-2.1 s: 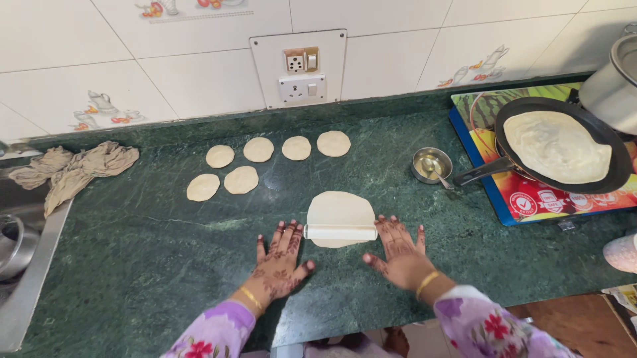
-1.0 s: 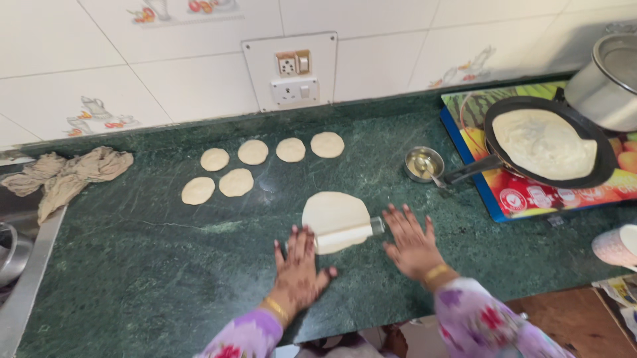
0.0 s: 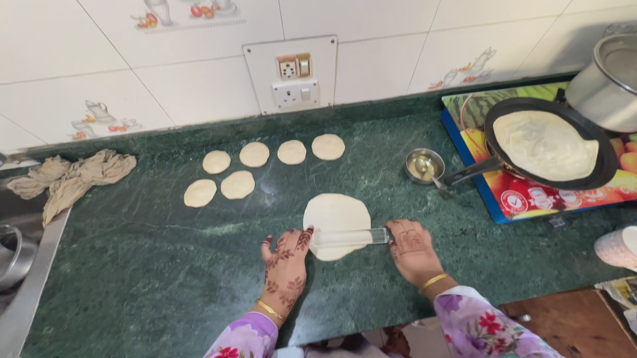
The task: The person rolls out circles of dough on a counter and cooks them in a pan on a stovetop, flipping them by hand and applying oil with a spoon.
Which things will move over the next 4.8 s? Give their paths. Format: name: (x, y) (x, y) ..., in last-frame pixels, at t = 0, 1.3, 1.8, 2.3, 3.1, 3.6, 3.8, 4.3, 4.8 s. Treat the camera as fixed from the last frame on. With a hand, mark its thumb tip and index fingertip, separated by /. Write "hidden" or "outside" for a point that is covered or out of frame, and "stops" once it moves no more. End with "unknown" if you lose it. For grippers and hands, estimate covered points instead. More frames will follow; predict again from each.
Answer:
clear glass rolling pin: (348, 237) (343, 195) (348, 234) (352, 239) (356, 241) (374, 261) (403, 240) (436, 235) (442, 233)
left hand: (303, 258)/(312, 233) (315, 198)/(307, 181) (340, 261)/(315, 227) (342, 265)/(317, 234) (339, 261)/(319, 231) (322, 270)/(337, 246) (351, 246)/(367, 228) (415, 234)/(421, 204) (480, 203)/(482, 170)
right hand: (392, 246)/(388, 226) (376, 204)/(383, 194) (375, 243)/(390, 217) (376, 238)/(389, 213) (384, 245)/(392, 217) (416, 264)/(414, 258) (447, 250)/(444, 249) (570, 171)/(577, 154) (573, 179)/(580, 178)

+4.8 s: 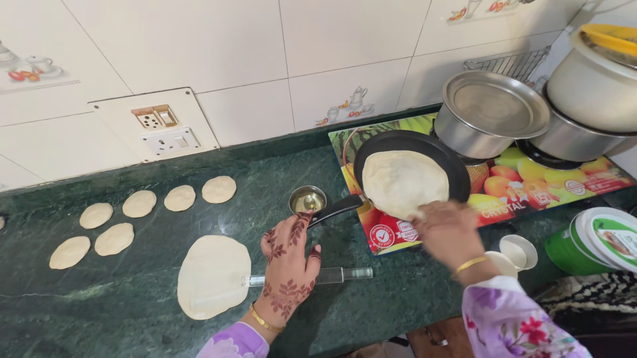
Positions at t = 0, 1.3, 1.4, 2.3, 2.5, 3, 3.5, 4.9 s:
left hand: (314, 251)/(311, 217) (330, 218)/(327, 199) (330, 218)/(327, 199) (331, 215)/(321, 203) (326, 218)/(319, 204) (328, 223)/(323, 208) (330, 219)/(321, 208) (326, 228)/(324, 221)
right hand: (418, 214)/(428, 210) (408, 186)/(412, 161) (411, 190)/(412, 165) (422, 173)/(422, 154) (405, 170)/(419, 157) (412, 164)/(427, 155) (437, 149)/(441, 133) (456, 179)/(451, 171)

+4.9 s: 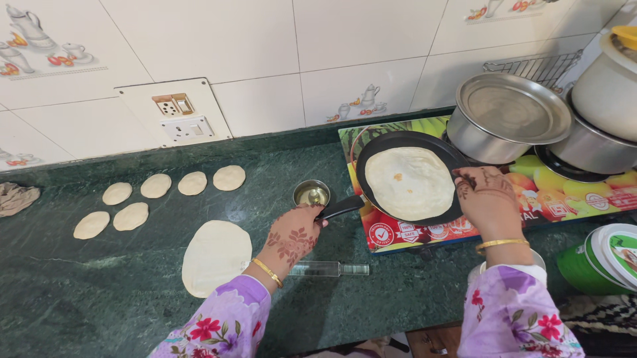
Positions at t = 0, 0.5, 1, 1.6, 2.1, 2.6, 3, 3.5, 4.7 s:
partly cooked flatbread: (410, 183) (409, 183) (414, 187) (421, 186) (425, 179) (421, 179) (421, 184) (407, 189) (420, 173)
right hand: (462, 180)/(459, 171) (429, 190)/(432, 176) (416, 184)/(430, 170) (435, 144)/(454, 146) (402, 180)/(419, 156) (419, 192)/(438, 168) (438, 153)/(454, 158) (438, 195)/(448, 195) (462, 121)/(478, 110)

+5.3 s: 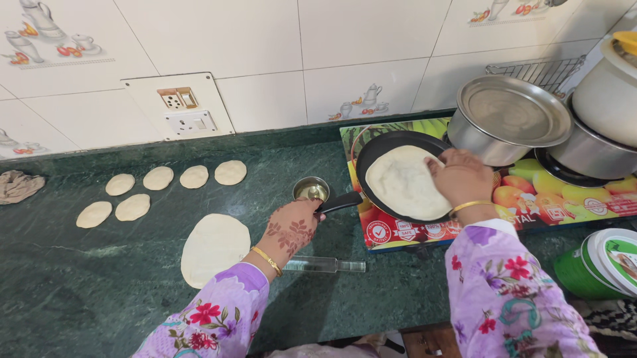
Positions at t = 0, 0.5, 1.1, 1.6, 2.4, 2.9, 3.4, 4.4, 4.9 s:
clear glass rolling pin: (303, 264) (303, 264) (303, 264) (303, 264) (303, 264) (304, 265) (302, 240) (216, 243) (216, 243)
large rolled dough circle: (215, 250) (215, 250) (215, 250) (215, 250) (215, 250) (215, 250) (216, 249) (247, 251) (228, 257)
left hand: (325, 213)/(318, 201) (327, 214)/(318, 206) (320, 214)/(319, 206) (318, 216)/(318, 201) (229, 219)/(234, 210) (138, 275)/(144, 267) (152, 247)/(164, 238) (127, 261)/(142, 250) (187, 267)/(193, 261)
right hand: (428, 160)/(444, 162) (438, 157)/(440, 164) (436, 167)/(435, 164) (446, 171)/(443, 167) (313, 228)/(297, 223) (262, 273)/(262, 253) (277, 227)/(281, 214) (209, 230)/(220, 221) (179, 243)/(188, 240)

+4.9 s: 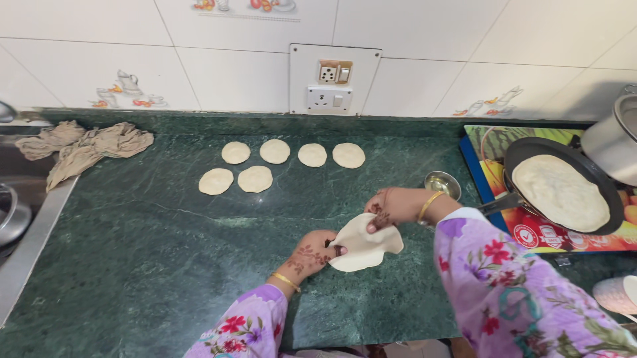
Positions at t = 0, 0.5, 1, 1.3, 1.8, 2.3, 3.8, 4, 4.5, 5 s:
clear glass rolling pin: (453, 234) (453, 234) (453, 234) (453, 234) (460, 235) (413, 223) (351, 198) (351, 198) (347, 189) (333, 225)
large rolled dough circle: (363, 242) (338, 192) (334, 228) (331, 229) (333, 231) (335, 229) (333, 239) (333, 237) (333, 236) (331, 233)
left hand: (347, 249)/(345, 243) (319, 206)/(314, 206) (336, 253)/(335, 249) (338, 266)/(338, 242) (360, 285)/(348, 247) (338, 248)/(337, 212) (323, 206)/(309, 186) (324, 211)/(311, 187) (316, 201)/(310, 174) (294, 247)/(285, 219)
right hand: (368, 226)/(371, 224) (359, 193)/(356, 189) (376, 231)/(362, 226) (379, 246)/(359, 230) (448, 249)/(454, 221) (408, 230)/(405, 217) (366, 212)/(379, 185) (378, 218)/(378, 189) (380, 206)/(372, 182) (365, 243)/(351, 214)

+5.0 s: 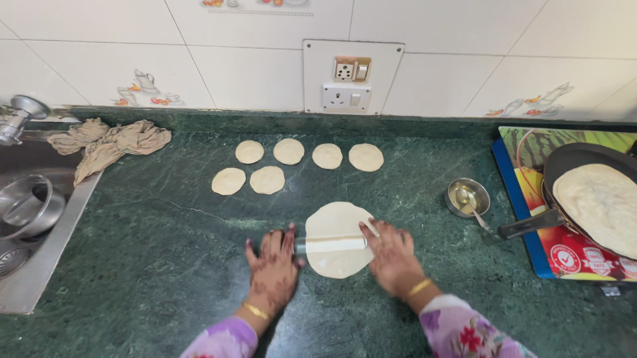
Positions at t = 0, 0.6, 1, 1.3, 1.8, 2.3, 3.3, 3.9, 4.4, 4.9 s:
clear glass rolling pin: (335, 243) (325, 239) (323, 248) (316, 271) (349, 243) (350, 259) (353, 255) (362, 271) (346, 227) (343, 208)
left hand: (300, 256)/(292, 226) (299, 251)/(282, 224) (296, 257)/(278, 229) (258, 274)/(273, 262) (321, 271)/(313, 235) (327, 290)/(314, 254) (337, 287)/(317, 246) (339, 301)/(325, 264) (305, 235)/(305, 211) (320, 215)/(305, 192)
right hand: (375, 256)/(362, 224) (345, 255)/(365, 223) (344, 265)/(362, 232) (370, 278)/(359, 269) (393, 258)/(389, 222) (391, 266)/(393, 236) (387, 269)/(399, 234) (403, 280)/(410, 270) (384, 239)/(388, 224) (366, 218)/(380, 191)

